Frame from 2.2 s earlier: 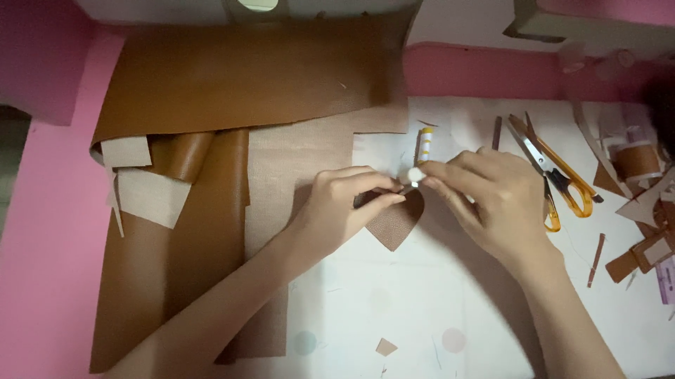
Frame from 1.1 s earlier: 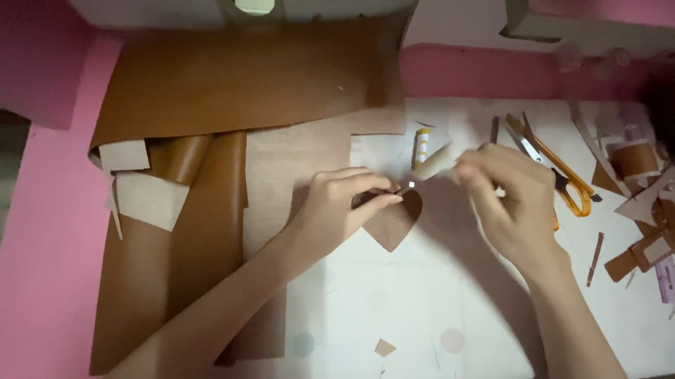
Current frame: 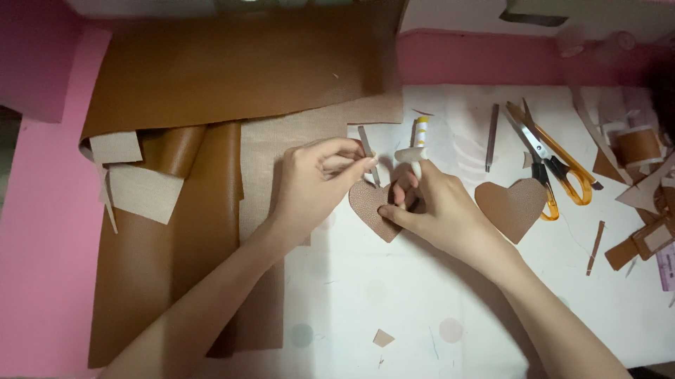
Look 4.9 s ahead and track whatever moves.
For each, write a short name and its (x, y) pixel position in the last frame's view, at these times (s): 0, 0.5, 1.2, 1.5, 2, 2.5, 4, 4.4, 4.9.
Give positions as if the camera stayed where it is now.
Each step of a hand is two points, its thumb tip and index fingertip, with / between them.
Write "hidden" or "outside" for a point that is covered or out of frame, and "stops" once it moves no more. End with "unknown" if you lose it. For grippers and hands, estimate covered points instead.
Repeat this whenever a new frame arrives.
small white mallet: (415, 163) (414, 164) (478, 120) (488, 161) (425, 166) (456, 161) (401, 162) (401, 163) (450, 160)
metal leather punch: (370, 157) (378, 166) (397, 175) (392, 173) (393, 175) (393, 177) (371, 160) (376, 164) (389, 174)
left hand: (363, 164)/(362, 155) (374, 173)/(374, 166) (391, 183)/(387, 179) (390, 183)/(385, 177) (391, 184)/(388, 178) (391, 184)/(387, 179) (373, 167)/(368, 165) (377, 170)/(371, 169) (386, 182)/(387, 177)
right hand: (385, 211)/(409, 193) (382, 211)/(408, 192) (483, 136)/(487, 133) (498, 175)/(516, 146) (447, 187)/(421, 137) (475, 176)/(470, 130) (379, 220)/(388, 142) (378, 220)/(386, 143) (471, 172)/(444, 150)

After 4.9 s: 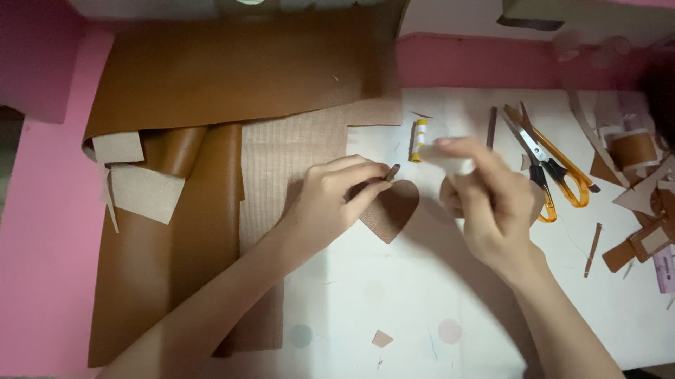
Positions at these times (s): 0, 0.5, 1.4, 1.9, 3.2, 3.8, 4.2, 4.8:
small white mallet: (450, 161) (433, 168) (407, 157) (402, 162) (448, 164) (435, 156) (401, 163) (401, 164)
metal leather punch: (390, 175) (389, 175) (386, 172) (367, 158) (388, 173) (387, 174) (370, 165) (361, 158)
left hand: (387, 183)/(388, 177) (388, 184)/(387, 175) (383, 179)/(382, 174) (369, 165)/(364, 165) (386, 179)/(391, 172) (384, 180)/(389, 172) (371, 170)/(370, 167) (360, 165)/(363, 160)
right hand: (471, 173)/(444, 151) (451, 176)/(418, 160) (378, 199)/(396, 148) (379, 209)/(395, 146) (464, 171)/(440, 152) (411, 184)/(414, 153) (368, 216)/(406, 166) (370, 219)/(405, 164)

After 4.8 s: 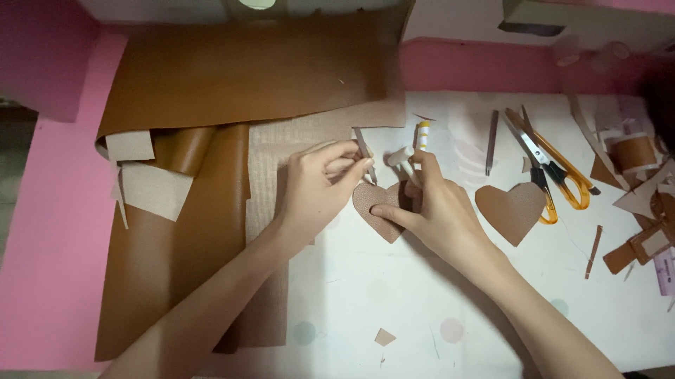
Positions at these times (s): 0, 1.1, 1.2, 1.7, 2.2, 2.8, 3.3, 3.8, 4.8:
small white mallet: (404, 163) (436, 162) (445, 166) (440, 159) (428, 152) (423, 160) (425, 162) (416, 151) (404, 158)
metal leather punch: (366, 157) (390, 175) (389, 175) (390, 175) (391, 177) (391, 178) (390, 179) (378, 168) (369, 160)
left hand: (365, 163)/(368, 159) (385, 183)/(390, 174) (386, 182)/(391, 173) (388, 181)/(391, 174) (386, 182)/(395, 175) (386, 182)/(394, 174) (387, 184)/(394, 176) (377, 174)/(380, 169) (365, 166)/(366, 161)
right hand: (373, 217)/(408, 164) (437, 168)/(422, 158) (450, 168)/(430, 151) (447, 162)/(423, 156) (437, 157)/(414, 170) (429, 164)/(410, 160) (429, 158)/(407, 156) (374, 198)/(408, 153) (381, 215)/(405, 165)

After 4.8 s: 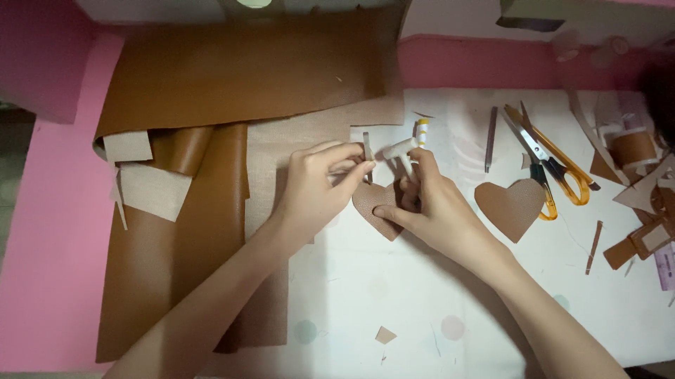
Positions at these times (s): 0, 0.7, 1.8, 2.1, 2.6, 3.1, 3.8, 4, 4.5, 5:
small white mallet: (403, 156) (453, 158) (400, 154) (400, 151) (400, 152) (401, 153) (466, 161) (441, 160) (411, 168) (429, 164)
metal leather punch: (368, 158) (385, 167) (377, 156) (374, 154) (374, 155) (374, 154) (382, 161) (384, 164) (381, 164) (386, 172)
left hand: (364, 164)/(365, 159) (377, 177)/(384, 167) (374, 164)/(377, 155) (373, 163)/(367, 165) (372, 163)/(368, 164) (373, 160)/(367, 162) (376, 167)/(379, 160) (377, 171)/(382, 164) (373, 170)/(380, 162) (379, 177)/(383, 171)
right hand: (381, 213)/(404, 163) (462, 167)/(433, 157) (411, 163)/(398, 153) (405, 161)/(399, 158) (404, 164)/(399, 159) (403, 167)/(398, 152) (475, 163)/(463, 146) (453, 169)/(435, 152) (423, 178)/(407, 165) (441, 169)/(424, 160)

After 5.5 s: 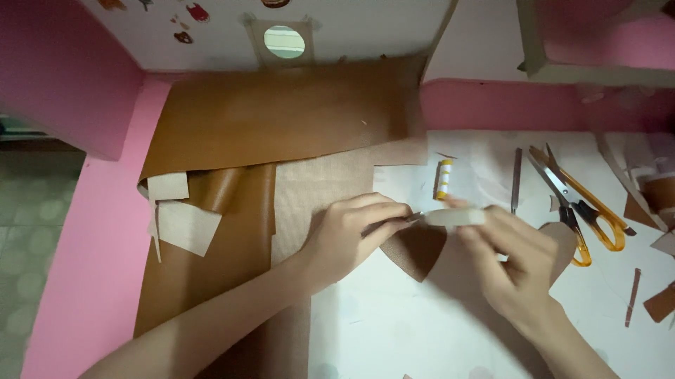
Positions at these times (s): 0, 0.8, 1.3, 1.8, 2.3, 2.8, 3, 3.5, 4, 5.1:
small white mallet: (457, 219) (464, 215) (451, 212) (425, 210) (425, 211) (424, 212) (424, 212) (475, 201) (441, 208) (435, 200)
metal leather punch: (411, 218) (407, 220) (412, 221) (393, 197) (389, 196) (388, 197) (392, 200) (401, 206) (406, 213) (406, 210)
left hand: (403, 220)/(407, 217) (404, 222)/(408, 218) (406, 225)/(409, 215) (392, 205)/(389, 200) (388, 204)/(389, 201) (388, 205)/(384, 203) (391, 206)/(389, 206) (397, 213)/(399, 213) stops
right hand: (466, 226)/(448, 214) (475, 218)/(455, 198) (461, 217)/(457, 244) (403, 248)/(439, 243) (406, 250)/(441, 244) (403, 250)/(435, 245) (404, 250)/(426, 240) (474, 214)/(466, 179) (458, 223)/(454, 198) (451, 217)/(439, 222)

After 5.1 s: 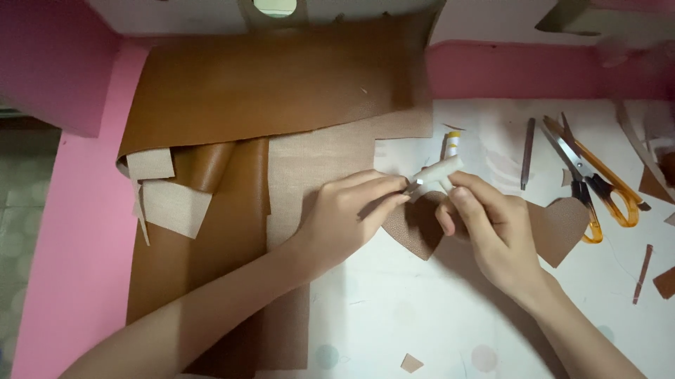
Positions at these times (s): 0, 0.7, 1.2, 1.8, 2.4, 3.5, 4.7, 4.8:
small white mallet: (442, 176) (432, 188) (429, 191) (443, 187) (455, 161) (443, 171) (442, 173) (431, 172)
metal leather punch: (411, 187) (411, 194) (409, 194) (413, 193) (409, 185) (400, 177) (405, 182) (406, 179)
right hand: (460, 194)/(446, 199) (446, 207)/(443, 181) (449, 209)/(444, 187) (458, 205)/(456, 184) (418, 216)/(436, 165) (448, 188)/(437, 166) (468, 193)/(454, 171) (469, 198)/(444, 169)

